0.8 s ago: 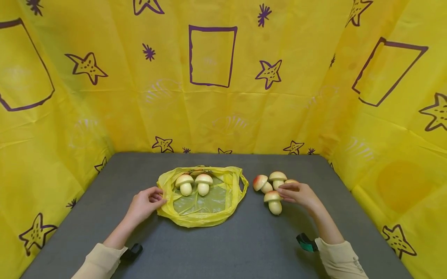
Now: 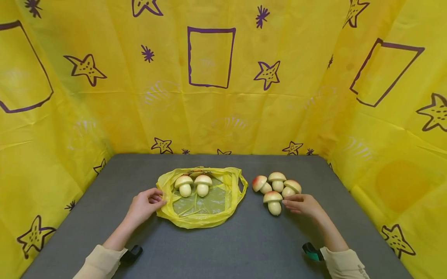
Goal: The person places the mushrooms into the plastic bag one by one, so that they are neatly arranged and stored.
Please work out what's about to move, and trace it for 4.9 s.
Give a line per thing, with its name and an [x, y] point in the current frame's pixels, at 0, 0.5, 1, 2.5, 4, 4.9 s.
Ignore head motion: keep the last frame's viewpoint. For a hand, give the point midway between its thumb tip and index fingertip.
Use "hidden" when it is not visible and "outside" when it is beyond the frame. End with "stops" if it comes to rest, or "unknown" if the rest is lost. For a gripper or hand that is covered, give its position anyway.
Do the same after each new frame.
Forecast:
cream toy mushroom with orange-tinted cap: [273, 203] [273, 203] [272, 203] [272, 199] [254, 190] [240, 184]
right hand: [283, 203] [279, 210] [273, 212] [272, 210] [253, 200] [240, 193]

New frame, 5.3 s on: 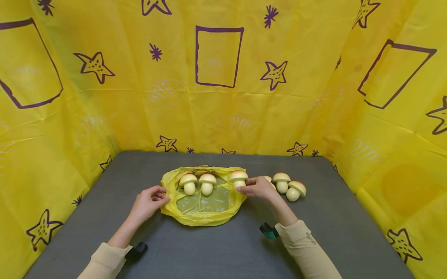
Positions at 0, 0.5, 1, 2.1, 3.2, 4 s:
cream toy mushroom with orange-tinted cap: [239, 181] [230, 177] [225, 176] [226, 181] [225, 184] [224, 184]
right hand: [238, 189] [229, 186] [223, 182] [223, 189] [223, 192] [225, 192]

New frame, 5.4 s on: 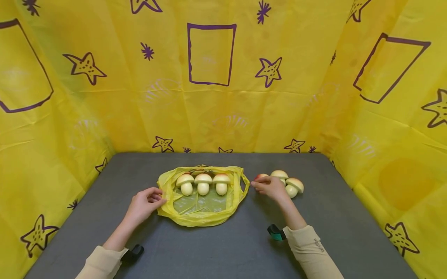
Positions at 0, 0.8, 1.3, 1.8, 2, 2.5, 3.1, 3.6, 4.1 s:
right hand: [252, 183] [269, 185] [278, 187] [287, 191] [290, 193] [296, 197] [293, 199] [293, 196] [293, 194]

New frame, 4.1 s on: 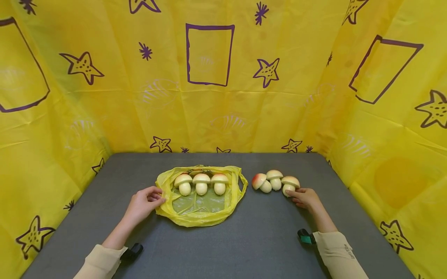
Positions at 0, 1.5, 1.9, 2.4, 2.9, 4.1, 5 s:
cream toy mushroom with orange-tinted cap: [290, 186] [292, 187] [291, 185] [284, 183] [273, 181] [245, 179] [228, 180]
right hand: [290, 193] [291, 194] [289, 193] [282, 191] [271, 189] [242, 189] [224, 188]

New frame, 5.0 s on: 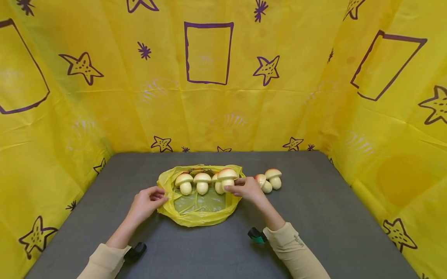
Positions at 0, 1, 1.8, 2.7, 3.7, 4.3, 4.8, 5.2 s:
cream toy mushroom with orange-tinted cap: [228, 180] [202, 185] [191, 196] [186, 201] stops
right hand: [225, 188] [199, 197] [190, 209] [187, 212] [183, 212] [188, 208] [203, 196] [218, 188]

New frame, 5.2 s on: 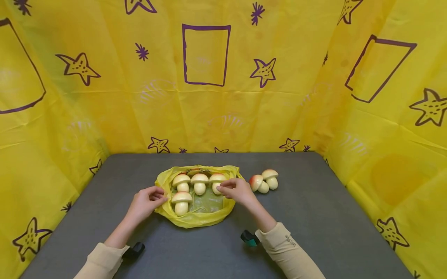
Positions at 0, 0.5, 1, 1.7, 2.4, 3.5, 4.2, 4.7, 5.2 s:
right hand: [216, 188] [235, 181] [249, 178] [265, 178] [275, 178] [273, 182] stops

